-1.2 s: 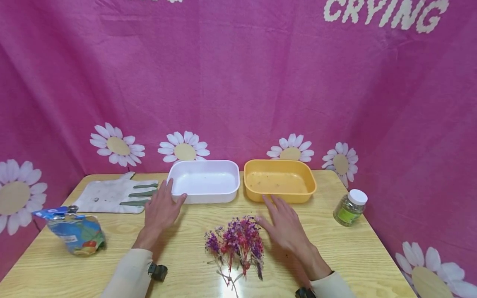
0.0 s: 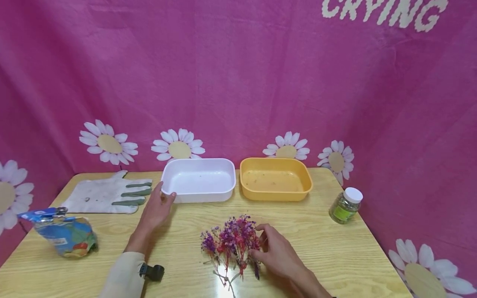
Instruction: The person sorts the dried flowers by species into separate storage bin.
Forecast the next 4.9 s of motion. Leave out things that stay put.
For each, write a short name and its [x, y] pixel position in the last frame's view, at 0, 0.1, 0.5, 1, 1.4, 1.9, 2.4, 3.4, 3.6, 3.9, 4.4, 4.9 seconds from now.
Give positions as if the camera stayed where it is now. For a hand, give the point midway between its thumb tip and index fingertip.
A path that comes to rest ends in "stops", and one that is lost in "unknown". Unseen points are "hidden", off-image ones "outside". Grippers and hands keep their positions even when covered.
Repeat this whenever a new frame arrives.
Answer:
purple dried flower sprig: [248, 236] [248, 236] [248, 236] [248, 236] [248, 232] [250, 223] [251, 207] [234, 178] [231, 174] [228, 169] [225, 167] [215, 181]
right hand: [254, 237] [254, 239] [253, 244] [255, 242] [255, 237] [256, 232] [257, 219] [240, 187] [238, 182] [234, 175] [230, 172] [232, 172]

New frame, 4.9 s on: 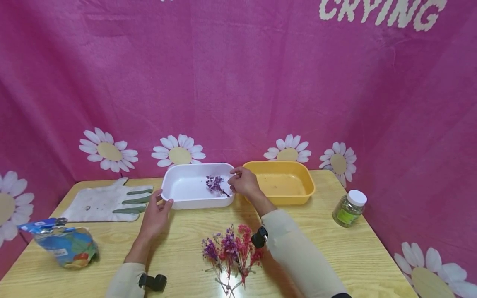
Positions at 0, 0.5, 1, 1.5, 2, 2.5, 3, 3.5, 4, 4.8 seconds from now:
purple dried flower sprig: [216, 185] [206, 191] stops
purple dried flower sprig: [230, 246] [230, 246] [230, 246] [230, 246] [230, 246] [230, 246] [230, 246] [231, 245] [235, 238] [233, 235]
right hand: [233, 176] [232, 181] [238, 190] [240, 199] [243, 214] [242, 233] [238, 245] [237, 250] [244, 247] [241, 244]

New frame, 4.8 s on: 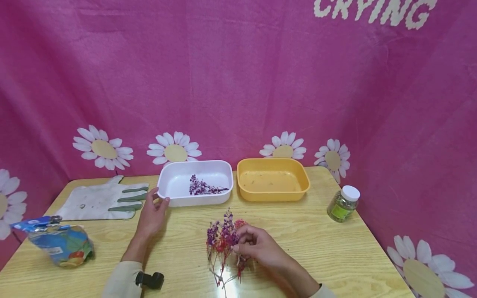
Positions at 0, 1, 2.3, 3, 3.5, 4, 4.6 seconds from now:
purple dried flower sprig: [230, 232] [232, 225] [227, 175] [219, 169] [211, 183] stops
right hand: [237, 240] [239, 232] [235, 184] [226, 174] [227, 173] [230, 180] [227, 204]

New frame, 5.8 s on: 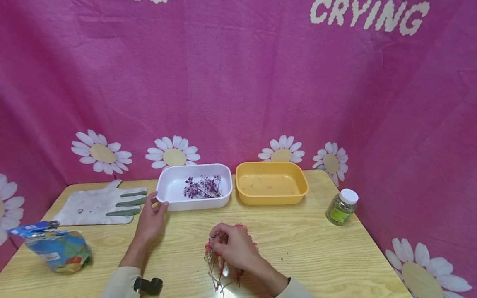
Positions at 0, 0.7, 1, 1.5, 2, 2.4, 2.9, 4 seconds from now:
purple dried flower sprig: [213, 243] [217, 244] [218, 241] [221, 239] [222, 234] [225, 225] [224, 229] [222, 241]
bunch of red dried flowers: [221, 255] [221, 255] [221, 255] [214, 247] [217, 243] [221, 238] [220, 245] [217, 251]
right hand: [216, 237] [216, 241] [220, 237] [221, 238] [224, 231] [226, 228] [224, 230] [222, 239]

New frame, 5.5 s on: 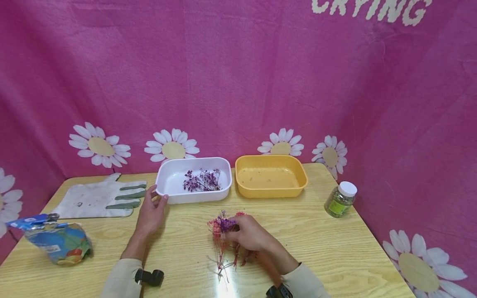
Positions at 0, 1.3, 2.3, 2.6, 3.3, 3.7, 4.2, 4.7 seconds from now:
purple dried flower sprig: [226, 225] [225, 222] [226, 198] [224, 186] [219, 170] [213, 180] stops
right hand: [226, 232] [228, 235] [231, 204] [230, 193] [225, 175] [223, 174] [232, 179] [248, 185]

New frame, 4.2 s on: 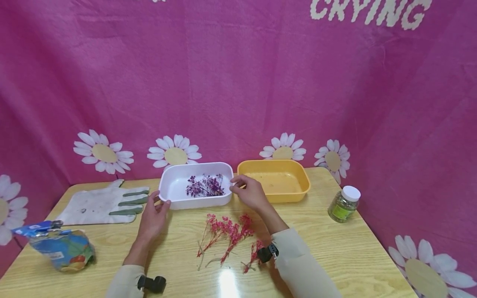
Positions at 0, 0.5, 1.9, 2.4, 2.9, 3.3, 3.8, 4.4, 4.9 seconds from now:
bunch of red dried flowers: [227, 231] [227, 231] [227, 231] [227, 231] [227, 231] [227, 231] [227, 230] [223, 219] [219, 221]
left hand: [169, 193] [166, 190] [194, 194] [200, 204] [207, 216] [211, 237] [210, 246] [209, 232] [210, 242]
right hand: [234, 183] [250, 190] [297, 185] [304, 184] stops

